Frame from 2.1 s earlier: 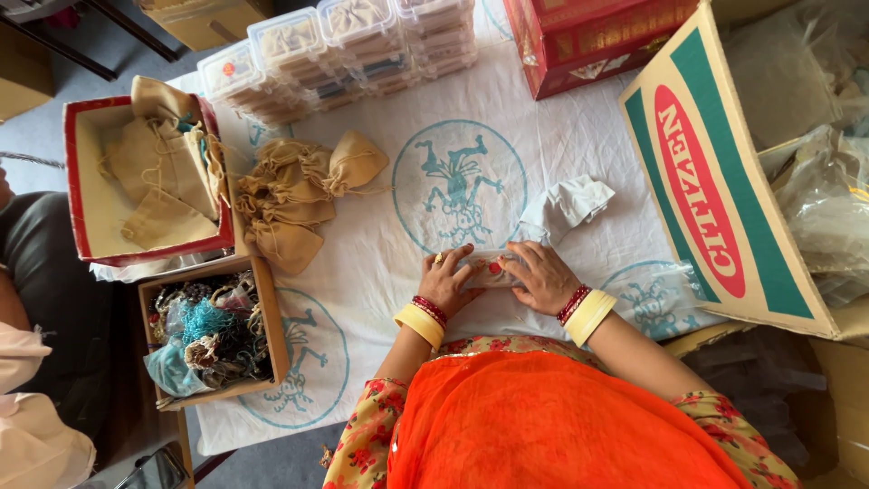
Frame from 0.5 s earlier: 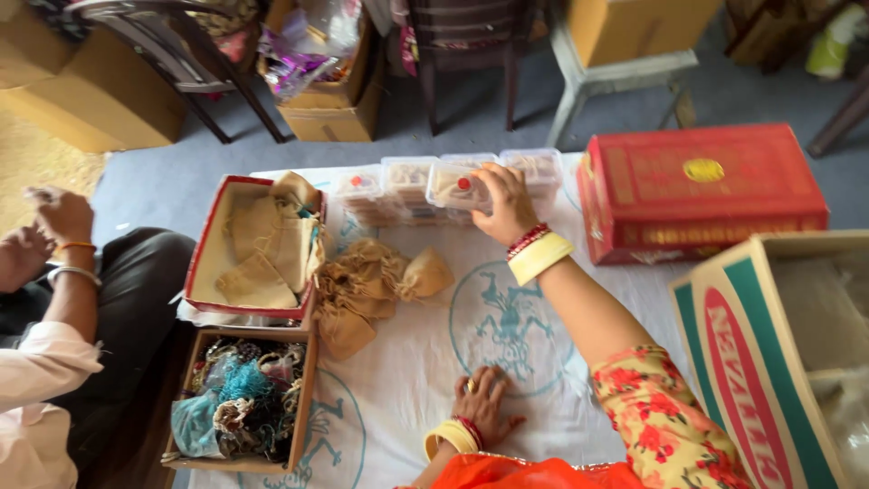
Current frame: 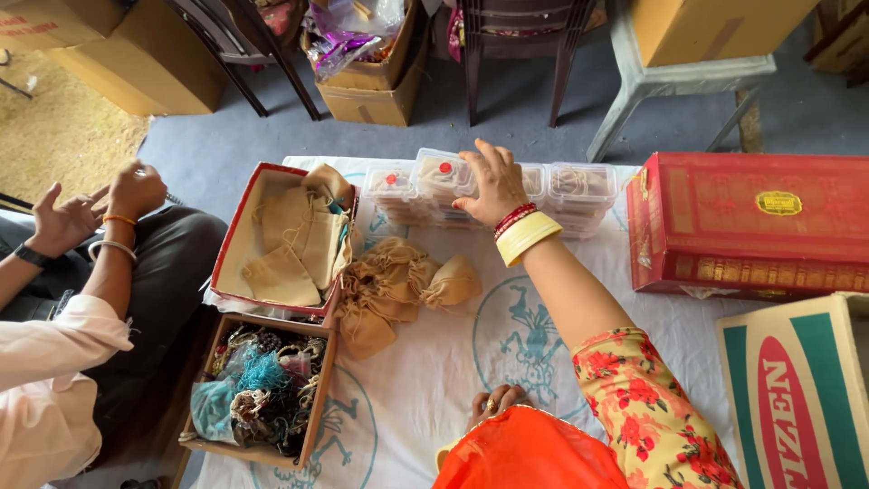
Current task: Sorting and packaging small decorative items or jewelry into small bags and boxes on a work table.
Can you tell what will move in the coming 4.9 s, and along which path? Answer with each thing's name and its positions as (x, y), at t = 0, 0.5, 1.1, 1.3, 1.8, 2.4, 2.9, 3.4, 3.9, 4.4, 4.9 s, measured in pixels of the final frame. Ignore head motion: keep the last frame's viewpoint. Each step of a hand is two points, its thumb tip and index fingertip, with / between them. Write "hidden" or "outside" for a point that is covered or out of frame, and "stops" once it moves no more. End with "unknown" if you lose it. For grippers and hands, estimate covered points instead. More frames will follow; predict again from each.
clear plastic box with red sticker and pouch inside: (443, 174) (453, 170) (459, 156) (447, 157) stops
white wiping cloth: (671, 415) (671, 415) (651, 379) (642, 378) (643, 378) (637, 379) (664, 409) (650, 398) stops
left hand: (522, 488)/(510, 450) (538, 436)/(528, 398) (458, 190)/(461, 142) (451, 182)/(447, 145) (451, 184)/(455, 144) (479, 292)/(466, 267) (424, 341)/(424, 336) (457, 359)/(458, 357) (461, 358)/(459, 357) (459, 356)/(455, 355) (459, 354)/(452, 352)
right hand: (458, 203)/(463, 155) (555, 345)/(553, 327) (633, 405)/(648, 376) (629, 406)/(642, 378) (632, 406)/(644, 377) (634, 404)/(645, 376) (656, 431)/(684, 413) outside outside outside outside

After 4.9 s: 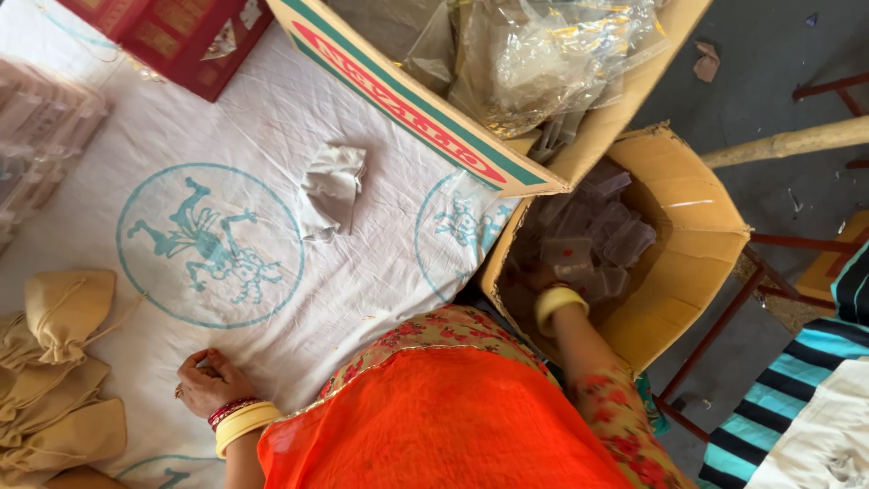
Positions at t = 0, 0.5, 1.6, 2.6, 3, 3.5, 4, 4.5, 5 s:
empty clear plastic box with red sticker: hidden (377, 269) (265, 297) (240, 288) (239, 295) (239, 290) (255, 303) (254, 326) (247, 313)
white wiping cloth: (331, 190) (331, 190) (329, 183) (278, 311) (296, 278) (291, 294) (325, 272) (272, 261) (264, 272)
left hand: (211, 351)/(205, 359) (260, 337)/(247, 331) (259, 324)/(234, 317) (298, 325)/(239, 305) (304, 333)/(240, 315) (303, 324)/(241, 308) (311, 342)/(245, 318) (304, 334)/(223, 335) (303, 333)/(294, 324)
right hand: (508, 271)/(512, 270) (387, 254)/(366, 238) (298, 253)/(275, 222) (273, 316)/(254, 319) (287, 286)/(276, 295) (278, 307)/(265, 306) (309, 291)/(298, 292) (258, 284)/(237, 280) (253, 289)/(235, 295)

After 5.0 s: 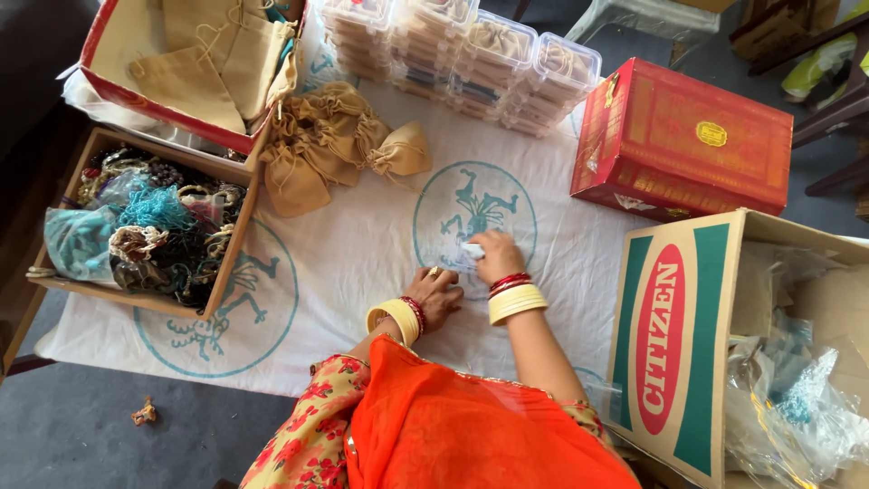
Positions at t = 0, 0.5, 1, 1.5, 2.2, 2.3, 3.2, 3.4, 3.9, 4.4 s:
empty clear plastic box with red sticker: (458, 257) (459, 262) (457, 264) (461, 264) (475, 261) (470, 259) (491, 261) (483, 259) (484, 254) (488, 264)
white wiping cloth: (472, 250) (479, 262) (473, 267) (474, 268) (496, 251) (476, 249) (542, 280) (506, 277) (498, 248) (506, 244)
left hand: (457, 308)/(460, 297) (460, 311)/(458, 294) (461, 311)/(457, 297) (461, 314)/(458, 298) (463, 316)/(463, 296) (465, 314)/(463, 294) (477, 261)/(468, 271) (477, 249)/(471, 255) (470, 289)/(475, 249) (471, 287)/(475, 255)
right hand: (479, 255)/(470, 244) (485, 265)/(474, 253) (481, 267)/(466, 261) (487, 270)/(472, 261) (506, 254)/(498, 244) (485, 255)/(475, 241) (556, 274)/(557, 263) (509, 276)/(513, 263) (507, 254)/(499, 240) (512, 256)/(503, 237)

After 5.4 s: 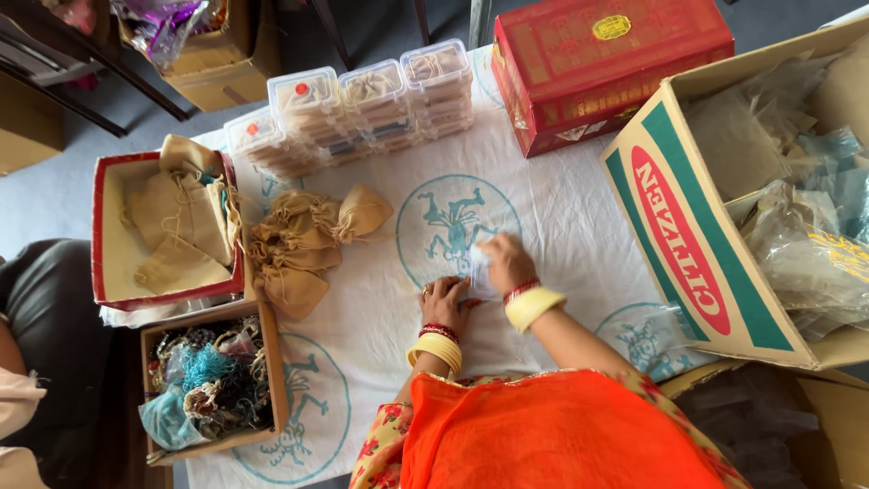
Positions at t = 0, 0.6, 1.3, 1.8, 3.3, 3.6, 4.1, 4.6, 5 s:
white wiping cloth: (479, 253) (482, 242) (474, 236) (497, 302) (498, 307) (477, 265) (504, 295) (483, 298) (529, 288)
left hand: (475, 302)/(469, 280) (473, 304)/(466, 282) (474, 302)/(463, 282) (477, 303)/(465, 283) (468, 305)/(469, 298) (470, 306)/(469, 298) (469, 305)/(469, 298) (466, 306)/(466, 300) (477, 305)/(460, 279)
right hand: (493, 261)/(477, 247) (490, 253)/(475, 236) (476, 239)/(472, 232) (501, 317)/(496, 291) (507, 304)/(491, 299) (493, 267)/(473, 253) (518, 296)/(494, 294) (493, 290)/(474, 283) (531, 298)/(528, 285)

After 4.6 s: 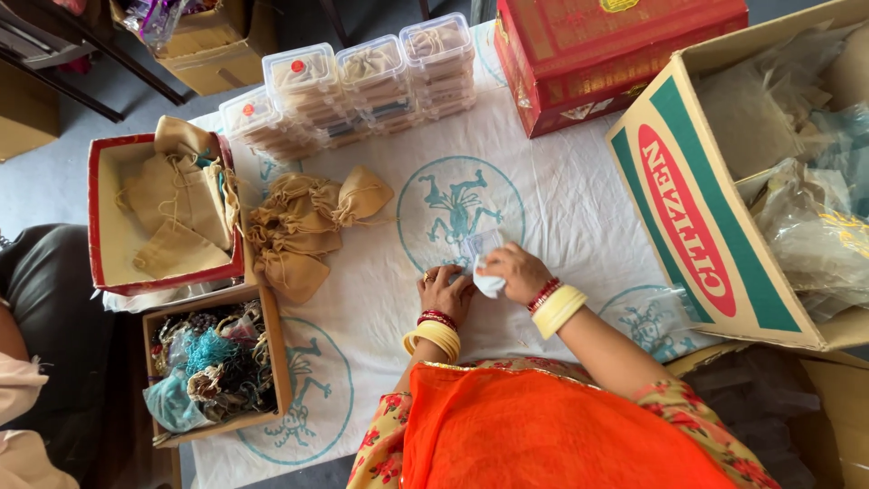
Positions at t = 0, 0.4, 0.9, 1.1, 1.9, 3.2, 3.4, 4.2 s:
empty clear plastic box with red sticker: (481, 254) (488, 253) (495, 243) (494, 247) (480, 263) (496, 267) (473, 261) (471, 264)
white wiping cloth: (489, 281) (537, 270) (554, 258) (555, 260) (489, 268) (518, 274) (467, 237) (460, 244)
left hand: (472, 289)/(471, 283) (483, 288)/(466, 263) (511, 259)/(500, 231) (456, 244)/(452, 232) (507, 291)/(458, 250) (507, 307)/(466, 246) (501, 295)/(451, 250) (503, 296)/(451, 247)
right hand: (499, 273)/(480, 266) (539, 281)/(536, 267) (562, 259)/(558, 251) (561, 259)/(557, 251) (501, 278)/(482, 258) (523, 283)/(514, 278) (474, 264)/(465, 243) (476, 272)/(463, 255)

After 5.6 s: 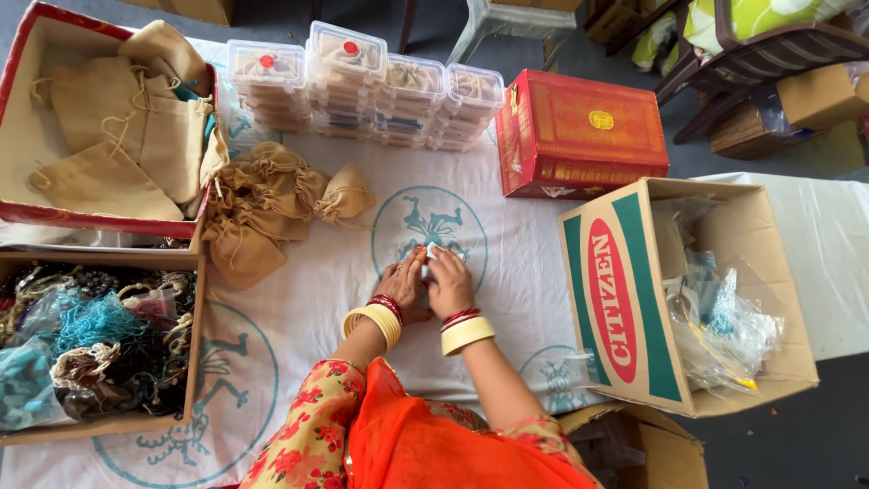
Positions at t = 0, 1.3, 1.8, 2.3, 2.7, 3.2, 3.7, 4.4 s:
empty clear plastic box with red sticker: (425, 272) (437, 283) (443, 280) (427, 280) (453, 284) stops
white wiping cloth: (430, 254) (444, 257) (456, 314) (431, 280) (472, 301) (462, 312) (452, 301) hidden
left hand: (431, 316)/(420, 250) (432, 318)/(424, 253) (433, 317)/(429, 261) (427, 307)/(425, 261) (435, 325)/(432, 275) (433, 315)/(438, 282) stops
right hand: (433, 278)/(429, 262) (456, 271)/(450, 252) (459, 327)/(458, 315) (434, 297)/(431, 285) (482, 313)/(473, 301) (474, 318)/(465, 314) (467, 312)/(457, 300) (468, 306)/(469, 281)

